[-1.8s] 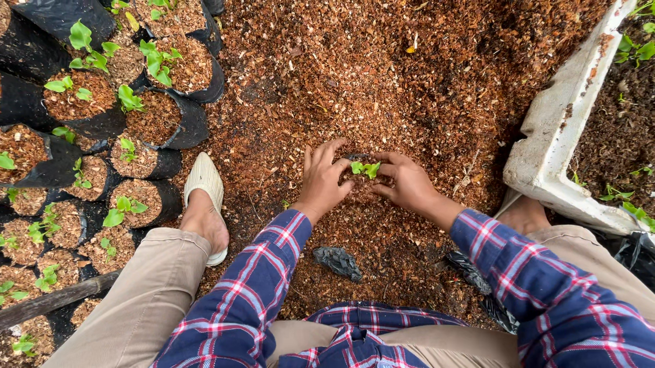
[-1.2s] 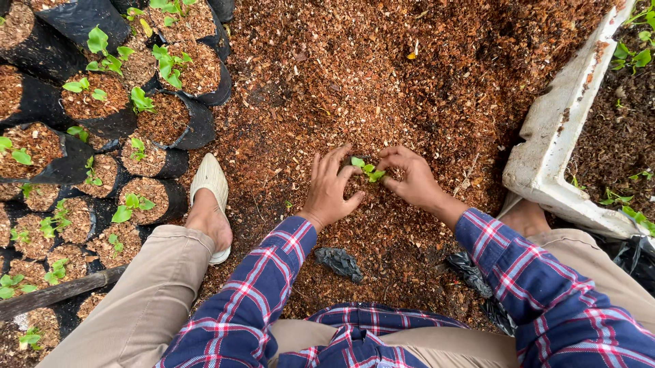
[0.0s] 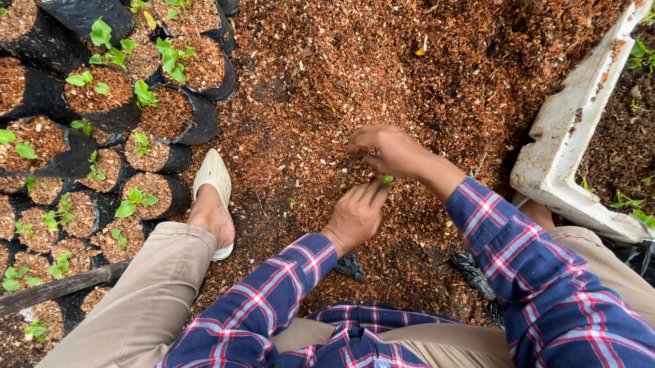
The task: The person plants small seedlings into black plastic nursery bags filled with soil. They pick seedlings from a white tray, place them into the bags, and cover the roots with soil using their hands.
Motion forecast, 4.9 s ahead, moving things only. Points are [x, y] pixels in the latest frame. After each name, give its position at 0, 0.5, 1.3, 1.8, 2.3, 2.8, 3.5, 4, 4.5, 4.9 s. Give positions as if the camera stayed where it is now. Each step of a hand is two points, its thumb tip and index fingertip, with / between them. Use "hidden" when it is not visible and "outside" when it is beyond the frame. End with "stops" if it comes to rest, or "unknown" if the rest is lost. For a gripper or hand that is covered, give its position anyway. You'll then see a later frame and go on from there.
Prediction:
black nursery bag with soil and seedling: [368, 176] [365, 172] [365, 175] [372, 174] [370, 175] [370, 177] [366, 176] [367, 173] [368, 172] [261, 101]
left hand: [381, 208]/[389, 186] [351, 175]/[354, 169] [358, 181]/[346, 162] [377, 184]/[375, 174] [368, 189]/[364, 184] [369, 187]/[364, 172] [352, 186]/[346, 166] [354, 188]/[342, 166] [355, 178]/[352, 184] [234, 98]/[242, 106]
right hand: [367, 156]/[350, 149] [378, 175]/[375, 166] [388, 186]/[378, 184] [416, 201]/[406, 180] [384, 174]/[370, 163] [387, 180]/[381, 171] [383, 183]/[381, 171] [377, 181]/[380, 169] [378, 181]/[389, 160] [342, 124]/[334, 126]

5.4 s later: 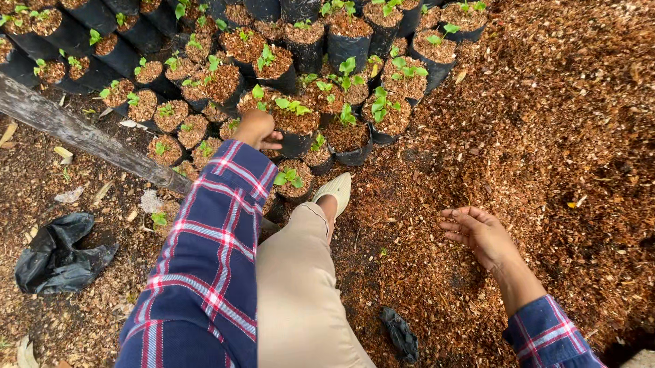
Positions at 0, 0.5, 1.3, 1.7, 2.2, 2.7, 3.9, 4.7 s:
black nursery bag with soil and seedling: [293, 123] [288, 129] [283, 133] stops
black plastic nursery bag: outside outside outside outside [539, 283] [545, 255] [521, 266] [492, 274]
left hand: [268, 121]/[265, 123] [268, 130]/[265, 135] [437, 202]/[441, 190] [472, 328]/[479, 323] [499, 264]/[511, 260] [499, 258]/[518, 248] [490, 274]/[504, 254] [473, 275]/[479, 254]

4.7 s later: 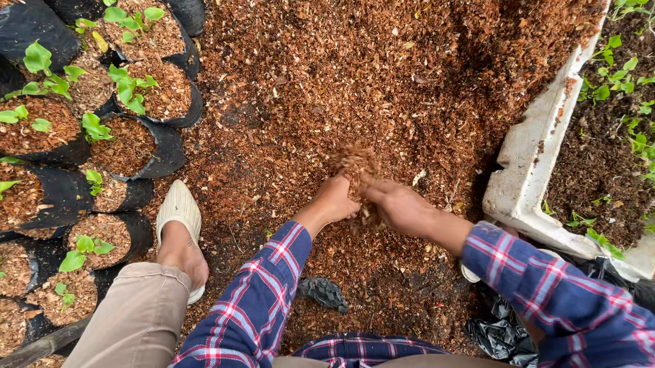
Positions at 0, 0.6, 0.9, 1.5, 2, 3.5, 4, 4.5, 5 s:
black plastic nursery bag: [362, 200] [372, 183] [368, 193] [368, 208] [360, 210] [352, 202] [353, 196] [348, 194] [341, 199]
left hand: [352, 207]/[350, 181] [355, 190]/[361, 187] [352, 192]/[362, 184] [345, 220]/[355, 193] [339, 229]/[351, 196] [334, 214]/[336, 183] [339, 202]/[336, 181] [340, 213]/[331, 196] [343, 218]/[327, 208]
right hand: [378, 201]/[363, 194] [422, 144]/[426, 100] [394, 159]/[382, 111] [391, 189]/[388, 165] [364, 222]/[356, 213] [358, 216]/[350, 210] [361, 210]/[362, 211] [360, 206]/[356, 205] [364, 206]/[358, 207]

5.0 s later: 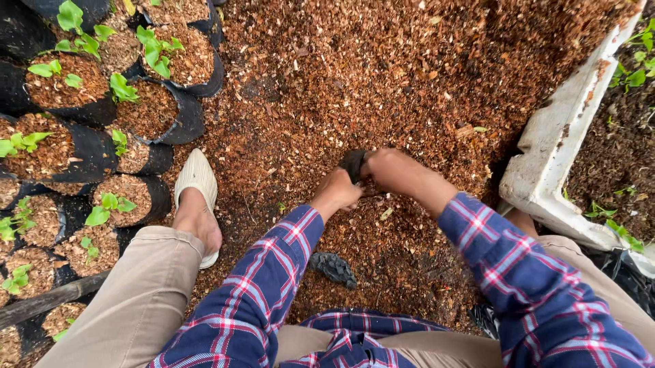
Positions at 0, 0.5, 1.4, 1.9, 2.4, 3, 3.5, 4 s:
black plastic nursery bag: [359, 171] [366, 176] [361, 173] [367, 176] [376, 173] [370, 172] [362, 169] [367, 172]
crumpled gray-black plastic bag: [334, 269] [334, 269] [361, 224] [374, 222] hidden hidden hidden hidden
small green seedling: hidden hidden hidden hidden hidden hidden [645, 201] [629, 185]
left hand: [361, 190]/[344, 180] [343, 227]/[331, 208] [358, 222]/[356, 217] [363, 217]/[356, 214] [369, 183]/[373, 153] [367, 183]/[361, 151] [353, 174]/[362, 154] [367, 171]/[374, 149]
right hand: [382, 178]/[376, 180] [438, 177]/[413, 152] [381, 186]/[368, 185] [403, 215]/[393, 206] [477, 191]/[477, 197] [378, 182]/[383, 165] [590, 123]/[590, 113] [594, 200]/[601, 196]

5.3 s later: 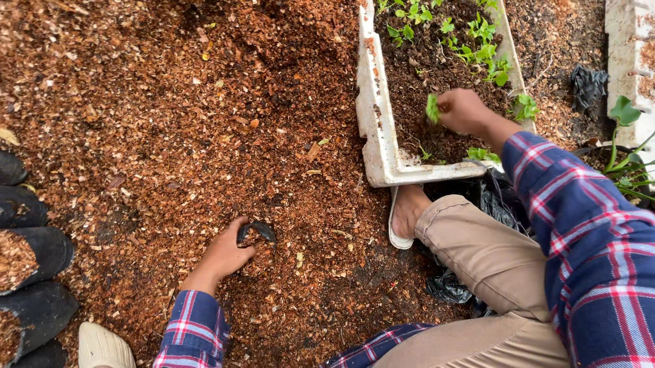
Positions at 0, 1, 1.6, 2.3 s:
black plastic nursery bag: [256, 240] [257, 240] [259, 244] [242, 250]
small green seedling: [433, 108] [236, 223] [233, 226] [233, 254]
left hand: [251, 256]/[244, 223] [233, 254]/[235, 237] [239, 267]/[244, 245] [226, 274]/[223, 250]
right hand: [435, 120]/[428, 115] [246, 236]/[242, 235] [247, 243]/[243, 237] [249, 255]/[242, 250]

